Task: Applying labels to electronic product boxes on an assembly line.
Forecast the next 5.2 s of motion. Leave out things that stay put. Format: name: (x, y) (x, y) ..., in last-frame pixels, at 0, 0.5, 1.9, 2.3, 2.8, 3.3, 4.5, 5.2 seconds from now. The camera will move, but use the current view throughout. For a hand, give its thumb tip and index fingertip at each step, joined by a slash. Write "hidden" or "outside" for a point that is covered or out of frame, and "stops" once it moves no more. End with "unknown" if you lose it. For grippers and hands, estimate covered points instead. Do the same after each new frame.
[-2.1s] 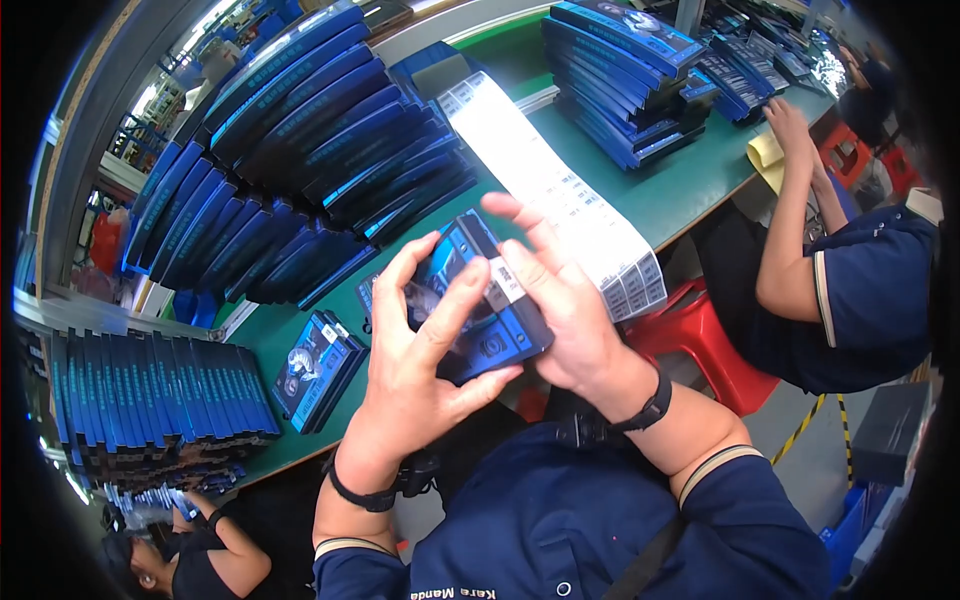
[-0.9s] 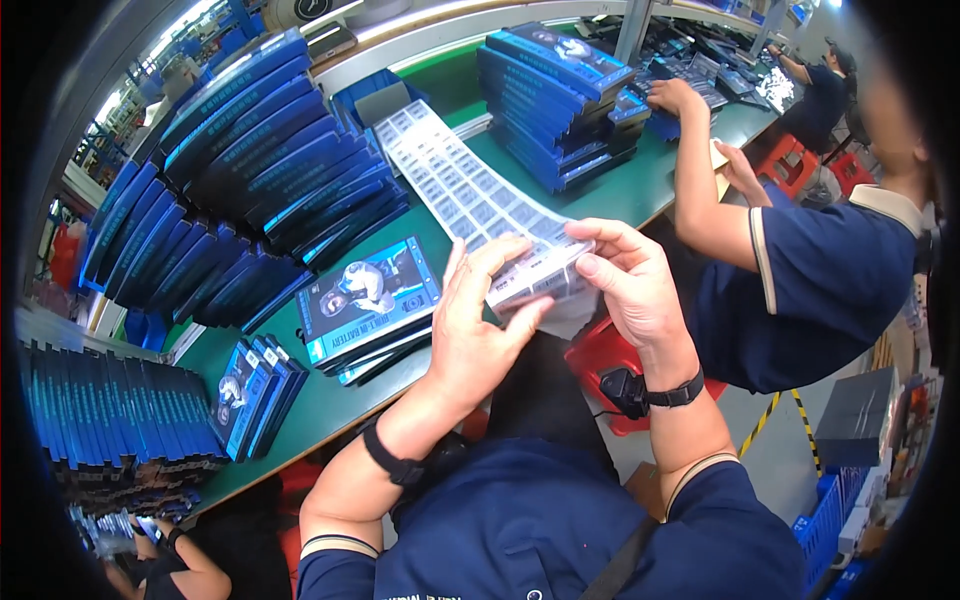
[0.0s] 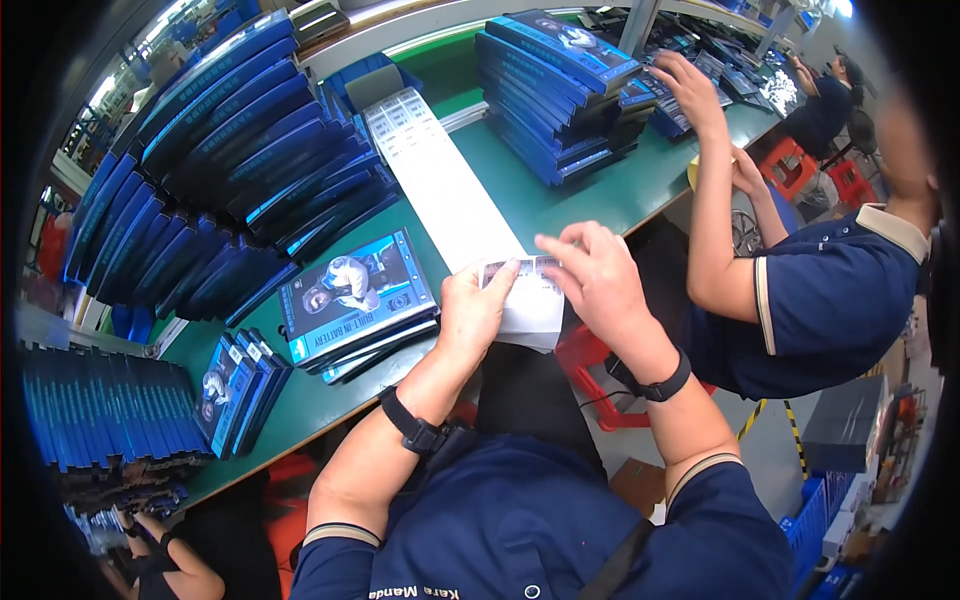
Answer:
blue battery box: (354, 292) (354, 292) (354, 292) (361, 290) (368, 301) (355, 363) (208, 388) (208, 388)
blue battery box: hidden hidden hidden hidden hidden hidden (356, 293) (363, 342)
small barcode label: hidden hidden (424, 260) (413, 260) (425, 266) (378, 367) (220, 353) (220, 353)
small barcode label: hidden hidden hidden hidden (415, 198) (342, 246) (405, 265) (389, 341)
small barcode label: hidden (523, 181) (434, 170) (423, 179) (446, 160) (390, 208) (409, 201) (367, 210)
left hand: (515, 264)/(518, 271) (516, 265)/(520, 271) (425, 365)/(426, 326) (397, 315)/(391, 263) (422, 349)/(428, 296) (404, 420)/(379, 331) (411, 332)/(416, 268) (395, 394)/(372, 307)
right hand: (554, 273)/(549, 243) (554, 258)/(548, 209) (452, 242)/(453, 165) (447, 242)/(436, 173) (435, 253)/(465, 171) (379, 343)/(427, 215) (434, 248)/(424, 195) (381, 307)/(398, 221)

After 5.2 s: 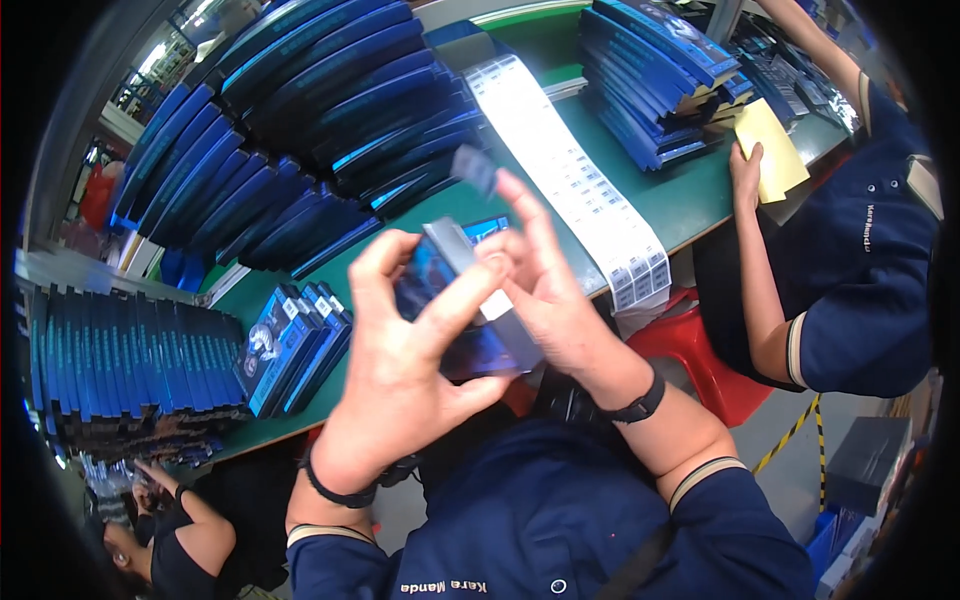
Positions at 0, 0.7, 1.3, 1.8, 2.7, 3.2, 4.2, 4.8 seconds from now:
white label strip: (570, 177) (570, 177) (570, 177) (570, 177) (570, 177) (555, 164) (549, 179) (547, 172)
blue battery box: (465, 303) (263, 340) (263, 340) (263, 340) hidden hidden hidden hidden
blue battery box: (487, 231) (487, 231) (455, 268) (459, 279) (265, 336) (249, 342) stops
small barcode label: (494, 304) (358, 305) (284, 304) (284, 304) hidden hidden hidden hidden
small barcode label: (475, 168) (518, 248) (517, 251) (516, 254) hidden hidden hidden hidden
small barcode label: hidden hidden hidden hidden hidden hidden (595, 205) (562, 184)
left hand: (484, 362)/(486, 266) (365, 321)/(360, 241) (500, 317)/(508, 241) (508, 331)/(515, 275) (283, 355)/(271, 282) (601, 260)/(594, 220) (604, 246)/(604, 250) (609, 266)/(609, 268)
right hand: (487, 268)/(501, 184) (527, 232)/(538, 230) (526, 235)/(536, 233) (525, 235)/(537, 199) (668, 247)/(668, 251) (639, 237)/(631, 200) (627, 246)/(613, 205) (613, 259)/(583, 195)

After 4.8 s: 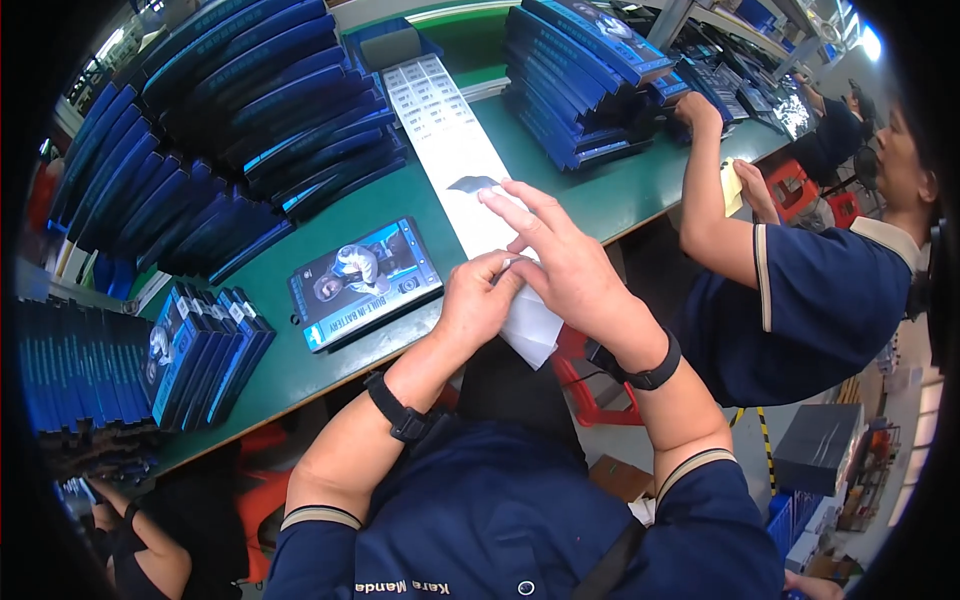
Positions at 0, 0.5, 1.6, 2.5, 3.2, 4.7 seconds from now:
white label strip: (462, 172) (483, 212) (481, 175) stops
blue battery box: (363, 279) (363, 279) (366, 287) (144, 307) (161, 351) hidden
blue battery box: hidden hidden hidden (368, 277) (375, 276) (155, 345)
small barcode label: hidden (560, 215) (434, 247) hidden hidden hidden
small barcode label: (471, 184) (580, 111) (459, 171) (450, 159) (441, 181) (438, 96)
left hand: (524, 268)/(525, 270) (553, 363)/(546, 280) (415, 322)/(423, 264) (173, 343)/(151, 268) (384, 318)/(396, 250) (174, 348)/(157, 276)
right hand: (525, 261)/(491, 195) (574, 203)/(598, 116) (446, 230)/(464, 166) (443, 231)/(465, 166) (440, 238)/(452, 186) (426, 219)/(456, 112)

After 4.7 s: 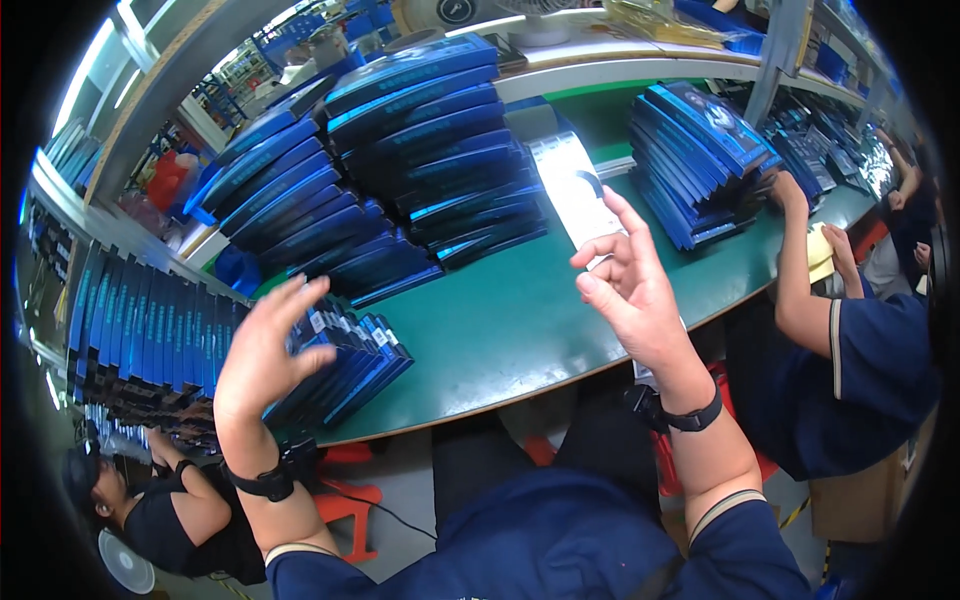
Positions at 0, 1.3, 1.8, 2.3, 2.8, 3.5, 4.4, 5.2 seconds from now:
blue battery box: hidden (507, 349) (511, 349) (507, 357) (496, 394) (322, 340) (295, 347) (264, 351)
stack of blue battery boxes: (342, 367) (342, 367) (342, 367) (342, 367) (342, 367) (342, 367) (320, 380) (282, 356)
small barcode label: (591, 183) (571, 314) (569, 328) (570, 332) (532, 372) (367, 291) (317, 394) (263, 405)
left hand: (319, 349)/(317, 285) (538, 384)/(537, 341) (546, 383)/(539, 326) (546, 395)/(560, 351) (537, 428)/(544, 371) (417, 458)/(401, 424) (262, 409)/(302, 378) (333, 363)/(259, 401)
right hand: (577, 284)/(603, 197) (584, 309)/(588, 310) (579, 320)/(585, 323) (578, 313)/(594, 304) (527, 362)/(494, 342) (369, 277)/(364, 287) (325, 340)/(349, 324) (279, 384)/(317, 339)

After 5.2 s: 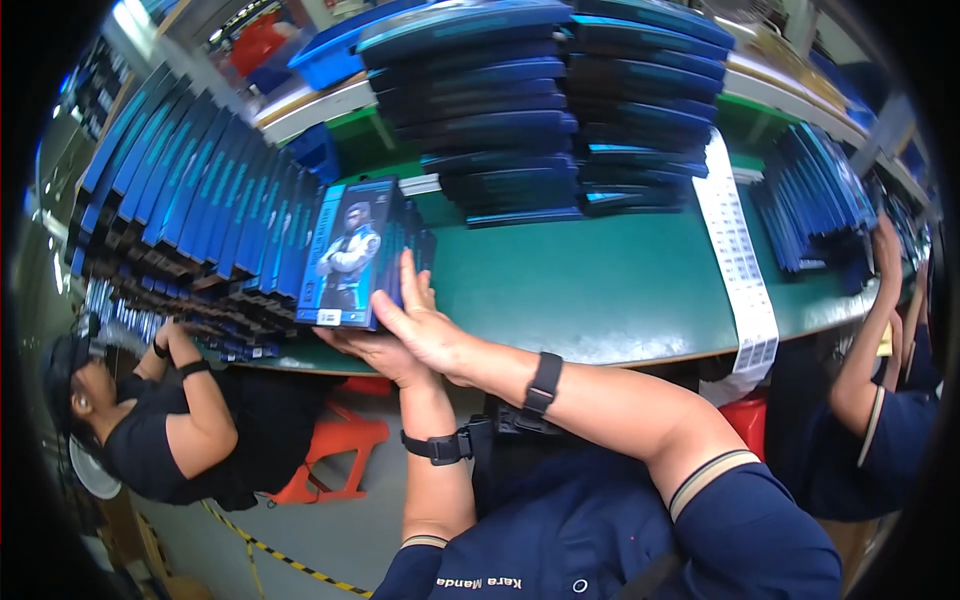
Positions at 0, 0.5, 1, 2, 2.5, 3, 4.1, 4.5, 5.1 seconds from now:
white label strip: (738, 255) (738, 255) (738, 255) (738, 255) (738, 255) (715, 253) (727, 244) stops
stack of blue battery boxes: (810, 198) (810, 198) (810, 198) (816, 241) (704, 252) (742, 250) stops
blue battery box: hidden (833, 174) (833, 174) (825, 205) (686, 202) stops
small barcode label: hidden hidden hidden hidden hidden hidden (785, 326) (766, 275) (769, 245)
left hand: (426, 285)/(327, 311) (419, 425)/(318, 375) (731, 135)/(726, 153) (734, 226)/(736, 240) (561, 293)/(586, 284) (707, 402)/(732, 370) (755, 305)/(746, 307) (753, 307)/(744, 313) (752, 324)/(738, 327)
right hand: (368, 295)/(412, 254) (552, 314)/(535, 275) (809, 292)/(804, 283) (837, 297)/(818, 268) (732, 287)/(706, 264) (760, 349)/(763, 346) (792, 325)/(800, 318) (769, 311)/(780, 280) (770, 314)/(781, 255)

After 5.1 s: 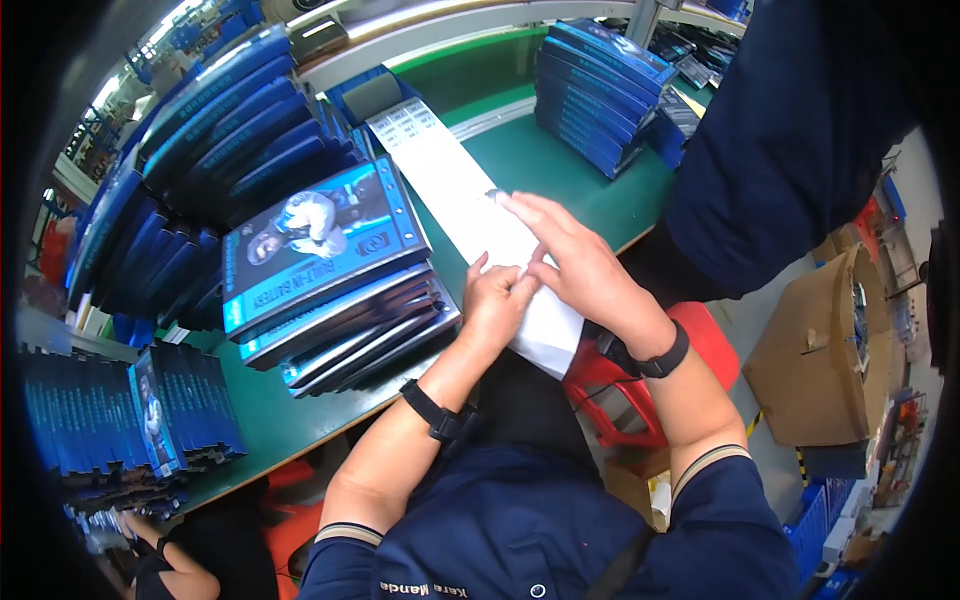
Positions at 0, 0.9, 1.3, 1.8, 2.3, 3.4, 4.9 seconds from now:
white label strip: (468, 210) (480, 240) stops
blue battery box: (318, 240) (318, 240) (347, 233) (355, 271) (232, 421) hidden hidden
blue battery box: hidden hidden hidden hidden (285, 283) (350, 253) (268, 397)
small barcode label: hidden (416, 187) (421, 188) (411, 224) (185, 412) hidden hidden
small barcode label: hidden hidden hidden (379, 114) (256, 196) (417, 215) hidden
small barcode label: (497, 196) (415, 96) (419, 104) (434, 50) (298, 96) (397, 124) (424, 220)
left hand: (543, 277)/(533, 285) (347, 252)/(337, 213) (385, 278)/(388, 189) (410, 367)/(405, 259) (331, 457)/(165, 400) (386, 316)/(388, 208) (290, 388)/(249, 332)
right hand: (544, 266)/(512, 201) (430, 168)/(431, 90) (432, 171)/(432, 101) (419, 168)/(457, 55) (313, 306)/(355, 106) (442, 192)/(431, 118) (441, 206)/(452, 209)

